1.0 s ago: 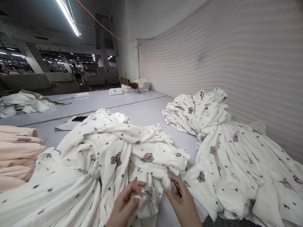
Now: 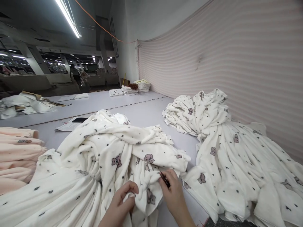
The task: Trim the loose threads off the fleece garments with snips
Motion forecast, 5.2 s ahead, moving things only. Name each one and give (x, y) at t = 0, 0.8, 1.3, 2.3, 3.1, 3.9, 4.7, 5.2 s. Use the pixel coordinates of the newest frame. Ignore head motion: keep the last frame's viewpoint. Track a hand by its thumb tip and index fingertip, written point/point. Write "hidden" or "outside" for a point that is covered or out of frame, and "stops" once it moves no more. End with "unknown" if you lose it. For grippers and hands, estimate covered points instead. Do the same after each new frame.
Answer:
black thread snips: (165, 180) (161, 202) (167, 200) (159, 204) (149, 190) (150, 198) (163, 169) (174, 189)
bundle of white bear-print fleece garments: (104, 172) (103, 173) (103, 174) (100, 175) (100, 173) (100, 172) (104, 168) (103, 180)
left hand: (136, 197)/(137, 196) (136, 185)/(137, 188) (139, 202)/(140, 205) (135, 202)/(143, 199) (137, 193)/(140, 188) (138, 192)/(139, 194) (142, 190)/(145, 189) unknown
right hand: (160, 177)/(158, 176) (150, 197)/(150, 190) (160, 193)/(158, 194) (150, 202)/(150, 201) (142, 185)/(143, 192) (142, 195)/(140, 194) (160, 169)/(158, 169) (172, 187)/(167, 183)

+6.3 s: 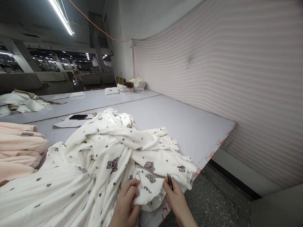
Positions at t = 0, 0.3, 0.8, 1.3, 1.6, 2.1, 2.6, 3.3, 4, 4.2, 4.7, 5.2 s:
black thread snips: (169, 182) (168, 181) (155, 191) (157, 187) (155, 192) (155, 192) (158, 194) (160, 192) (174, 184) (172, 186) (164, 177) (162, 183)
left hand: (135, 200)/(137, 202) (139, 202)/(145, 199) (144, 188)/(143, 183) (146, 187)/(145, 187) (144, 187)/(145, 184) (147, 187)/(149, 188) (148, 189)/(149, 193) (150, 189)/(151, 194) (152, 182)/(153, 178) (159, 186)/(164, 184) (142, 168)/(142, 174) (147, 182)/(150, 187)
right hand: (164, 179)/(160, 176) (160, 177)/(158, 177) (148, 191)/(146, 184) (152, 183)/(151, 185) (150, 191)/(148, 186) (150, 190)/(147, 187) (151, 191)/(149, 189) (155, 191)/(152, 192) (171, 181)/(169, 183) (167, 185)/(163, 177) (158, 180)/(156, 176) (154, 181)/(152, 183)

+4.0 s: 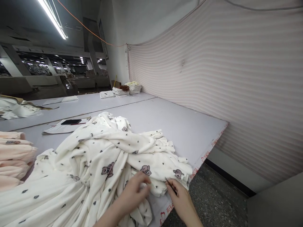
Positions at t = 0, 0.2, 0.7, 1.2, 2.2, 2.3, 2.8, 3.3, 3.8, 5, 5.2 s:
black thread snips: (171, 187) (169, 189) (161, 180) (159, 186) (150, 191) (153, 189) (150, 185) (151, 188) (158, 188) (180, 192) (188, 186)
left hand: (149, 185)/(150, 182) (156, 189)/(161, 188) (138, 172)/(139, 178) (143, 186)/(146, 191) (139, 177)/(141, 184) (140, 177)/(142, 184) (143, 183)/(145, 190) (142, 183)/(142, 187) (132, 197)/(134, 196) (153, 195)/(157, 176) (150, 192)/(152, 187)
right hand: (168, 183)/(166, 186) (165, 188)/(160, 180) (155, 184)/(153, 180) (150, 185)/(149, 187) (144, 189)/(144, 182) (145, 187)/(146, 180) (145, 180)/(145, 186) (143, 186)/(140, 184) (150, 187)/(149, 189) (178, 174)/(178, 190) (179, 184)/(180, 173)

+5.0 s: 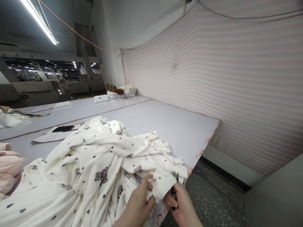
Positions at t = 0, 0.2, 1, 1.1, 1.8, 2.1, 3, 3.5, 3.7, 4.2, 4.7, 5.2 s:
black thread snips: (174, 191) (182, 185) (161, 200) (161, 199) (155, 188) (154, 188) (160, 161) (159, 162) (164, 152) (163, 182) (166, 177) (163, 181)
bundle of white bear-print fleece garments: (90, 181) (89, 182) (88, 183) (88, 182) (89, 181) (88, 181) (89, 178) (92, 174) (93, 175) (93, 174) (92, 175) (90, 178)
left hand: (148, 197)/(152, 177) (144, 194)/(147, 189) (141, 192)/(147, 194) (142, 192)/(147, 193) (143, 186)/(143, 190) (144, 184)/(144, 191) (100, 170)/(93, 174) unknown
right hand: (171, 173)/(172, 189) (174, 184)/(174, 172) (156, 197)/(151, 198) (156, 198)/(152, 197) (148, 185)/(146, 189) (148, 186)/(146, 186) (156, 161)/(156, 156) (156, 160)/(154, 160) (161, 151)/(161, 149) (158, 179)/(154, 182) (160, 174)/(157, 174) (157, 178)/(158, 184)

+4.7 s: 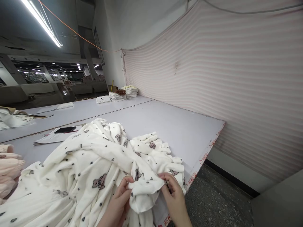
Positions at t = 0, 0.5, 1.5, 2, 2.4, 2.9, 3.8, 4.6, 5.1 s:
black thread snips: (168, 185) (164, 191) (165, 198) (164, 202) (168, 197) (183, 172) (165, 199) (168, 204) (173, 195)
bundle of white bear-print fleece garments: (88, 183) (86, 186) (86, 186) (87, 185) (89, 183) (91, 177) (92, 181) (89, 184) (89, 185)
left hand: (137, 185)/(133, 182) (147, 207)/(151, 197) (151, 193)/(152, 198) (154, 194)/(155, 200) (150, 198)/(154, 185) (145, 190)/(145, 193) (147, 194)/(152, 200) (150, 198)/(154, 205) (146, 196)/(151, 199)
right hand: (160, 181)/(158, 182) (157, 186)/(158, 194) (156, 193)/(155, 194) (155, 200)/(151, 197) (158, 193)/(157, 191) (180, 171)/(178, 171) (158, 196)/(154, 195) (163, 207)/(166, 214) (168, 199)/(168, 203)

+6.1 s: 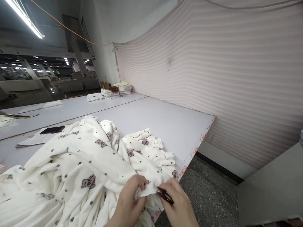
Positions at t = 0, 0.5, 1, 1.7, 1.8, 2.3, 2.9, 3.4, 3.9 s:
black thread snips: (165, 195) (164, 194) (155, 187) (158, 188) (158, 187) (177, 165) (177, 176) (178, 170) (174, 184)
bundle of white bear-print fleece garments: (78, 182) (77, 183) (78, 181) (79, 179) (80, 179) (84, 169) (92, 163) (92, 165) (88, 169)
left hand: (142, 194)/(145, 192) (141, 192)/(150, 190) (146, 185)/(147, 186) (147, 181)/(147, 182) (149, 183)/(148, 182) (150, 171)/(152, 164) (155, 166)/(157, 169) (149, 173)/(149, 178) (150, 180)/(150, 179)
right hand: (161, 191)/(158, 187) (158, 193)/(155, 192) (150, 186)/(148, 183) (150, 185)/(148, 186) (148, 184)/(147, 189) (172, 162)/(171, 162) (172, 171)/(169, 168) (172, 167)/(168, 167) (164, 182)/(162, 178)

